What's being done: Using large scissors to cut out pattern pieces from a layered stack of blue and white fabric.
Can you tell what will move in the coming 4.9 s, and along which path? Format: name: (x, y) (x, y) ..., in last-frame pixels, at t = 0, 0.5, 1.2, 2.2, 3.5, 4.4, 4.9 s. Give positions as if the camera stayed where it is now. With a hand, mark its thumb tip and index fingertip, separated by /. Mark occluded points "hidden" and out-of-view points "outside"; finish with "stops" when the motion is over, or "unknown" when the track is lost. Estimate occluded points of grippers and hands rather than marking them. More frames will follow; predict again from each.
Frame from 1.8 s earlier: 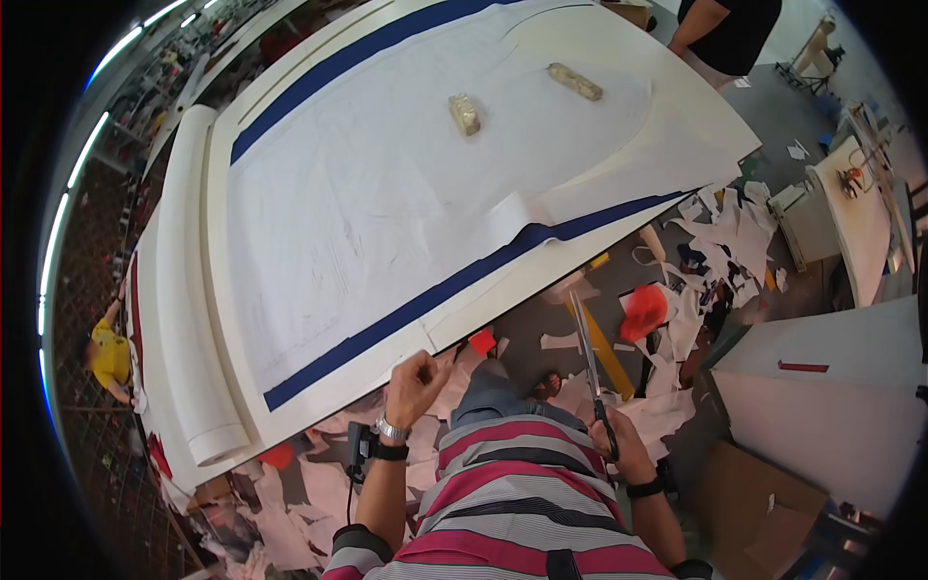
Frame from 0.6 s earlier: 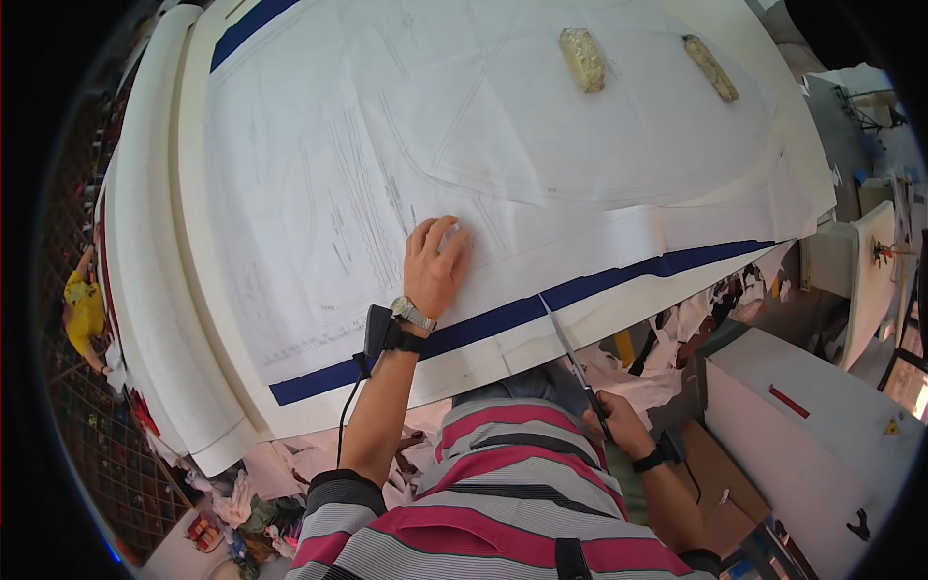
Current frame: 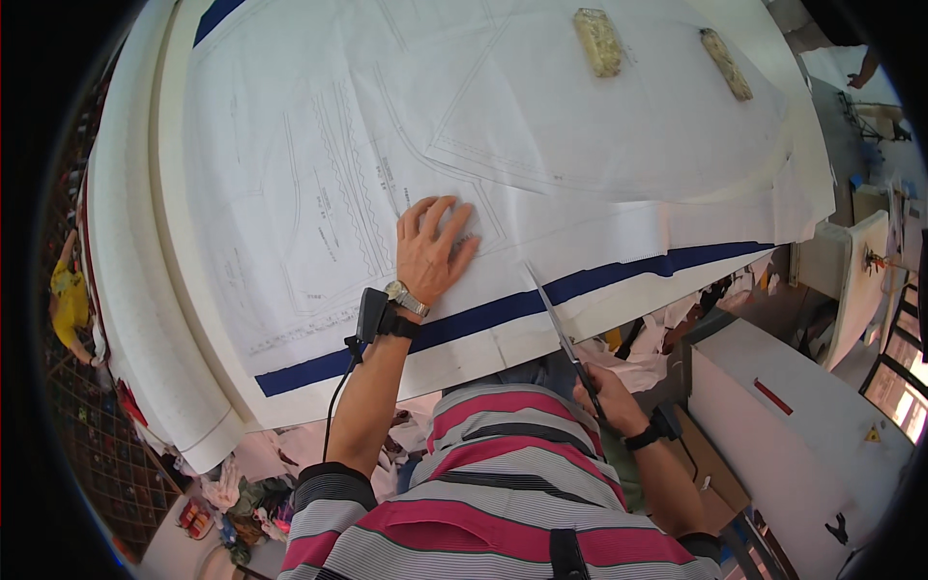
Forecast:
large black-handled scissors: (567, 345) (561, 332) (548, 315) (535, 290) (532, 283) (546, 313) (519, 343)
large blue fabric layered with white pattern sheet: (312, 167) (309, 166) (306, 165) (301, 161) (299, 160) (310, 162) (335, 178)
right hand: (570, 385)/(580, 389) (563, 371)/(571, 376) (547, 358)/(556, 366) (532, 340)/(544, 352) (527, 325)/(542, 341) (552, 358)/(564, 373) (534, 398)/(551, 398)

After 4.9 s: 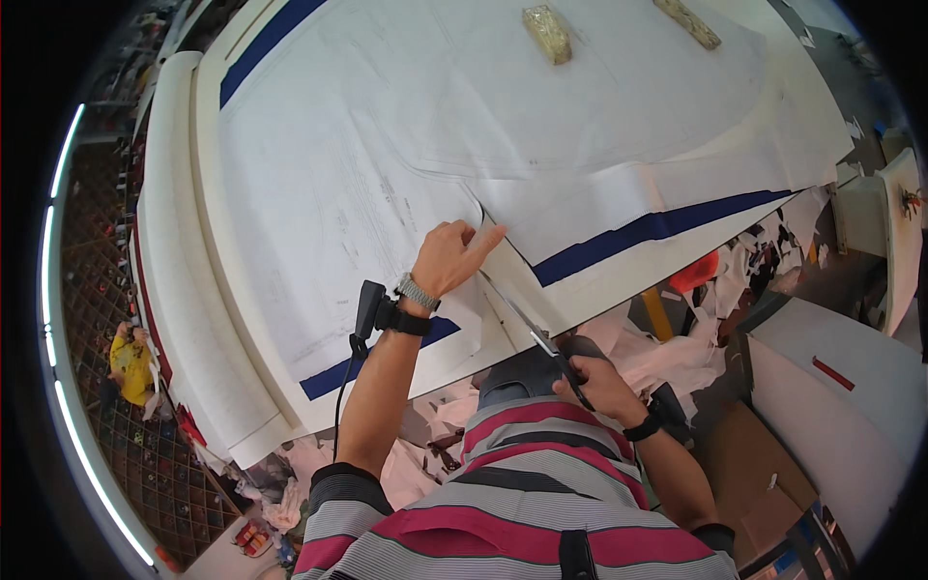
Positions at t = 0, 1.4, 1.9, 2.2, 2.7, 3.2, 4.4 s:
large black-handled scissors: (535, 332) (487, 286) (490, 277) (489, 273) (483, 277) (470, 276) (469, 277)
large blue fabric layered with white pattern sheet: (326, 188) (326, 147) stops
left hand: (495, 232)/(468, 243) (444, 233)/(443, 238) stops
right hand: (552, 386)/(573, 388) (475, 327)/(481, 344) (478, 311)/(487, 332) (482, 309)/(490, 330) (470, 311)/(477, 328) (455, 306)/(456, 325) (451, 307)/(452, 326)

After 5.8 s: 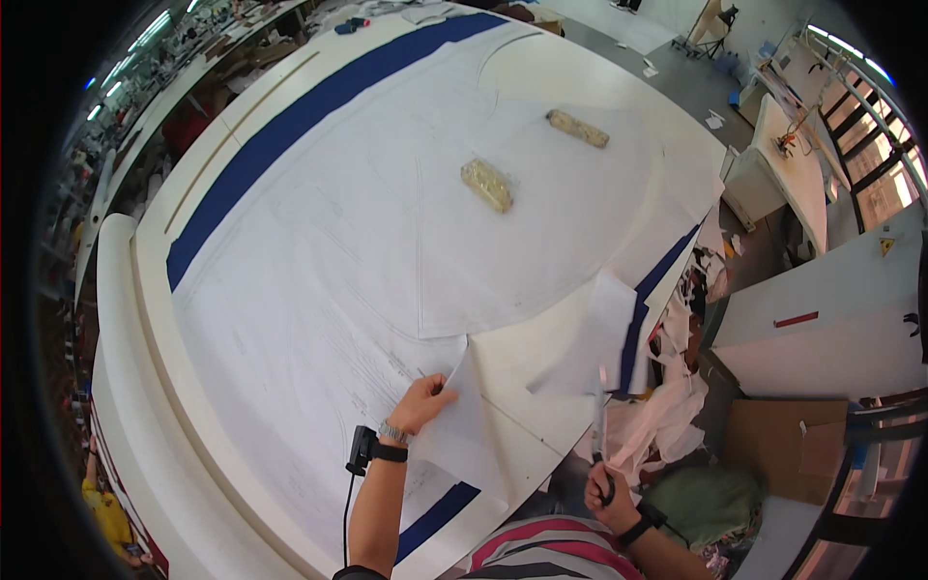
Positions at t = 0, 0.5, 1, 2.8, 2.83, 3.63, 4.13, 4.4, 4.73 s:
large black-handled scissors: (600, 435) (660, 461) (673, 384) (483, 399) (483, 398) stops
blue and white fabric offcut strip: (626, 307) (687, 294) hidden hidden hidden hidden hidden hidden hidden
large blue fabric layered with white pattern sheet: (304, 297) (302, 293) (298, 305) (322, 314) (325, 314) (341, 312) (346, 311) stops
left hand: (456, 394)/(455, 396) (452, 391)/(444, 395) (408, 389)/(396, 392) (393, 405)/(385, 396) (394, 405)/(386, 396) (398, 392)/(390, 383) (404, 392)/(396, 383) stops
right hand: (598, 464)/(595, 478) (672, 451)/(665, 461) (676, 404)/(671, 420) (489, 428)/(490, 445) stops

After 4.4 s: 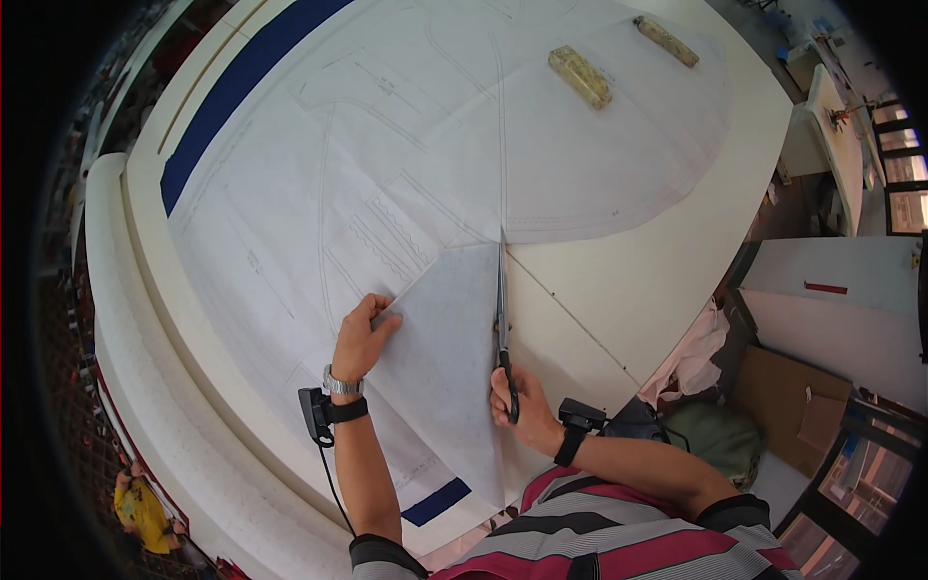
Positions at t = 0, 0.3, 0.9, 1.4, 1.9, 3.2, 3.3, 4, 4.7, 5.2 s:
large black-handled scissors: (502, 329) (500, 329) (503, 317) (504, 297) (506, 279) (506, 237) (506, 233) (506, 208) (503, 192) (504, 178)
right hand: (497, 368)/(497, 388) (492, 367)/(493, 392) (493, 356)/(494, 375) (494, 334)/(495, 357) (498, 314)/(499, 338) (495, 260)/(501, 290) (496, 257)/(502, 287) (492, 229)/(498, 261) (491, 207)/(498, 241) (492, 190)/(503, 225)

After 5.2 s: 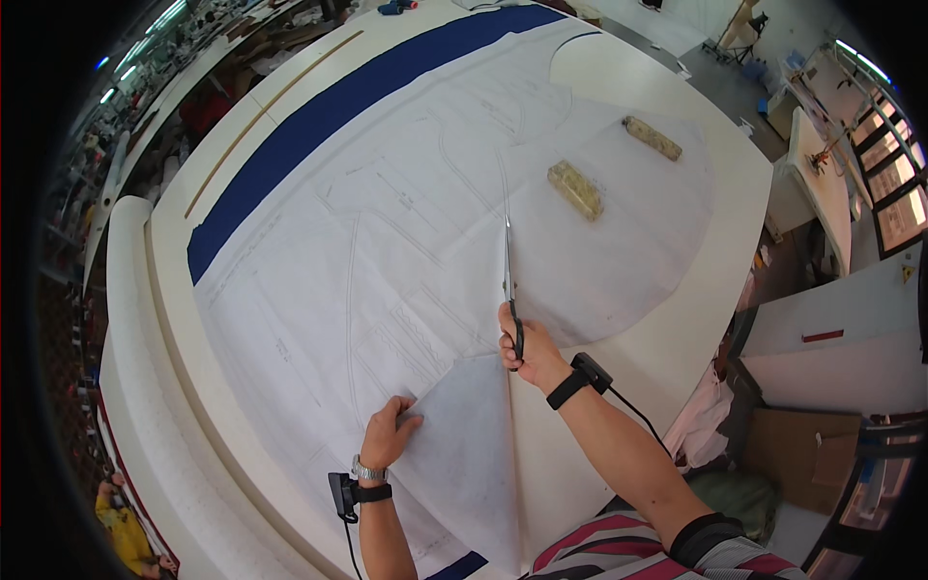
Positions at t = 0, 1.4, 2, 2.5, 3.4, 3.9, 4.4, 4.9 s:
large black-handled scissors: (510, 290) (510, 256) (512, 246) (513, 235) (513, 216) (513, 210) (572, 315) (671, 346)
large blue fabric layered with white pattern sheet: hidden (349, 292) (349, 292) (350, 292) (351, 290) (351, 291) (349, 299) (346, 259)
right hand: (501, 302)/(510, 331) (500, 265)/(510, 293) (505, 253)/(516, 282) (510, 239)/(520, 269) (506, 217)/(521, 245) (503, 209)/(517, 235) (588, 356)/(593, 366) (690, 376)/(689, 383)

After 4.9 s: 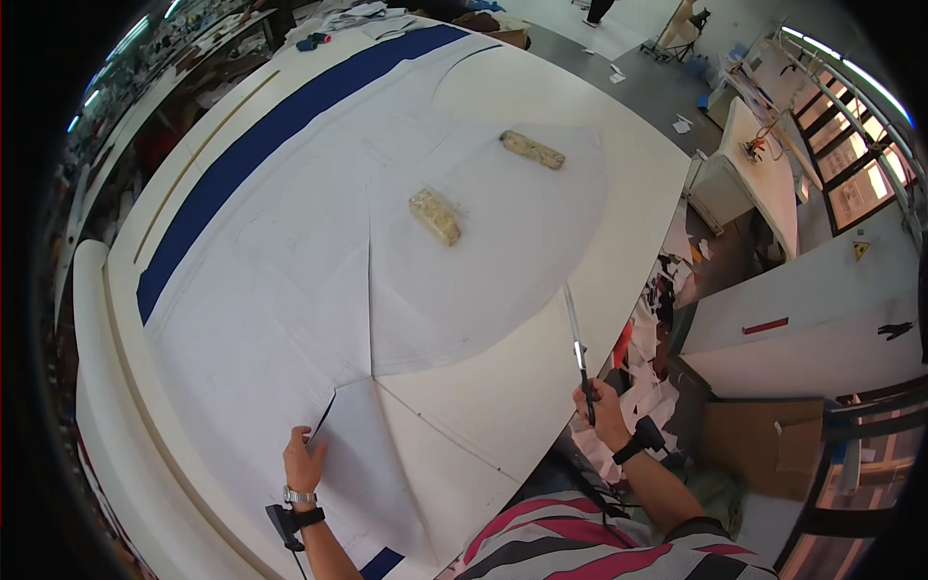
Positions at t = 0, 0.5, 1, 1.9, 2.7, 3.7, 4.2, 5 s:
large black-handled scissors: (580, 357) (639, 225) (649, 187) (635, 184) stops
fan-shaped white pattern piece with fabric: (476, 239) (476, 239) (476, 239) (482, 224) (484, 220) (494, 232) (520, 218) (513, 223)
wide tape-wrapped weight: (435, 216) (435, 216) (435, 216) (435, 216) (435, 216) (461, 236) (478, 235) (478, 235)
large blue fabric layered with white pattern sheet: (261, 297) (244, 287) (238, 309) stops
left hand: (321, 444)/(305, 429) (335, 468)/(317, 456) (486, 437)/(455, 428) (523, 339)/(494, 316) (520, 335)/(493, 312) (580, 328)/(556, 303) (571, 327)/(550, 310) (458, 393)/(440, 381)
right hand: (573, 391)/(578, 398) (636, 233)/(645, 248) (645, 196)/(660, 197) (568, 161)/(584, 144) (572, 160)/(579, 158) (576, 141)/(582, 130) (607, 147)/(616, 138) (641, 185)/(650, 173)

